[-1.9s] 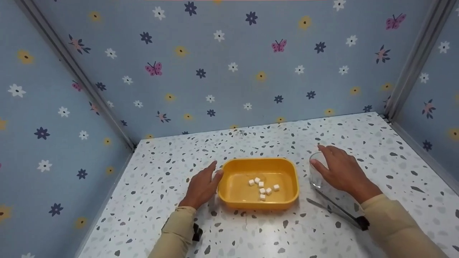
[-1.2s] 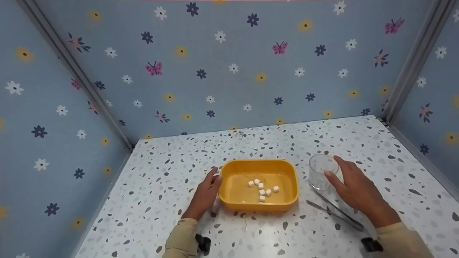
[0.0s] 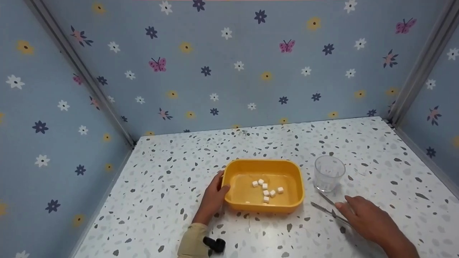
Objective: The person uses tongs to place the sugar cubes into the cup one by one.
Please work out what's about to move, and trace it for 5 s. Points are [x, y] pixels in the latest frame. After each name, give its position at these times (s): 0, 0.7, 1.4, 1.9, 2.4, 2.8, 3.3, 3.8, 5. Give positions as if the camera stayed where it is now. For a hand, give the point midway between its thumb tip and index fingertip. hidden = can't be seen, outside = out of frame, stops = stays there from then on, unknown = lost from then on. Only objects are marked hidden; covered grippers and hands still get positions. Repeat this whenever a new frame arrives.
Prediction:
metal tongs: [337, 211] [338, 211] [336, 210] [336, 207] [337, 208] [337, 209] [338, 207] [336, 206] [328, 196]
right hand: [337, 198] [333, 215] [332, 214] [332, 212] [333, 212] [332, 212] [331, 211] [329, 208] [321, 196]

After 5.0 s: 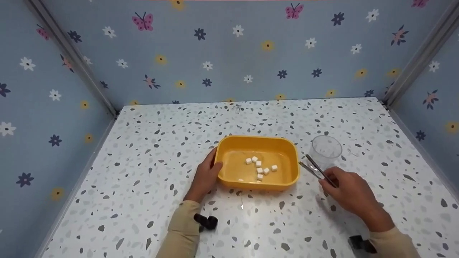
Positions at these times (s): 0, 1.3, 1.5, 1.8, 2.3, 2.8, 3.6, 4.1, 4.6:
metal tongs: [323, 176] [289, 161] [286, 162] [285, 164] [281, 166] [280, 169] stops
right hand: [316, 176] [284, 161] [280, 162] [278, 164] [274, 165] stops

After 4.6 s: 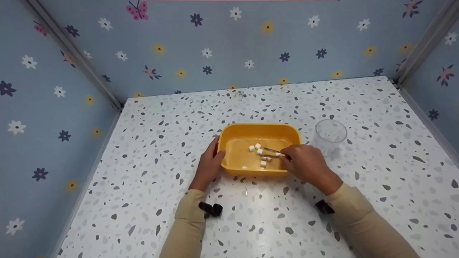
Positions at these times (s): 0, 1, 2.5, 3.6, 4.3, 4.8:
metal tongs: [281, 155] [278, 155] [282, 147] [289, 145] stops
white sugar cube: [260, 151] [259, 151] [263, 142] [269, 139] stops
right hand: [275, 153] [272, 152] [278, 145] [285, 144] stops

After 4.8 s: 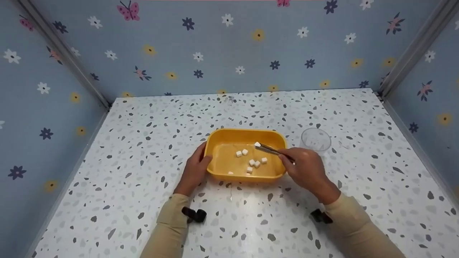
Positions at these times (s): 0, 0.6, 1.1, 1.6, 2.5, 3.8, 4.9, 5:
metal tongs: [276, 152] [281, 150] [288, 147] [297, 144] [311, 137] [328, 136] [327, 144] [326, 144]
white sugar cube: [257, 145] [262, 141] [269, 137] [277, 133] [292, 126] [309, 127] [307, 137] [307, 138]
right hand: [273, 150] [278, 148] [286, 145] [295, 142] [309, 135] [326, 135] [323, 142] [322, 142]

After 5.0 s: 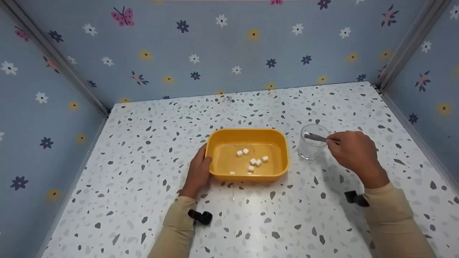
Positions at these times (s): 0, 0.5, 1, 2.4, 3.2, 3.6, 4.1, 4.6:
metal tongs: [326, 139] [325, 140] [324, 141] [324, 133] [315, 139] [305, 144] [295, 150] [291, 154]
right hand: [322, 138] [322, 139] [321, 139] [321, 132] [309, 138] [300, 145] [291, 151] [287, 155]

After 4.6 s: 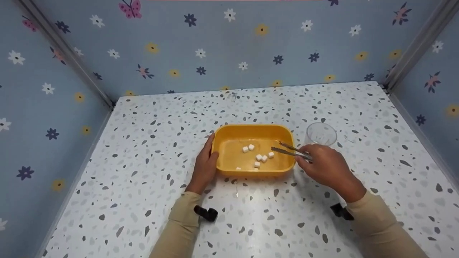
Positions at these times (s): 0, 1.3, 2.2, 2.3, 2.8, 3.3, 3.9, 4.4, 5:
metal tongs: [296, 152] [290, 154] [288, 156] [287, 156] [287, 158] [287, 158] [288, 156] stops
right hand: [292, 153] [285, 153] [287, 157] [287, 158] [284, 159] [285, 158] [284, 156] stops

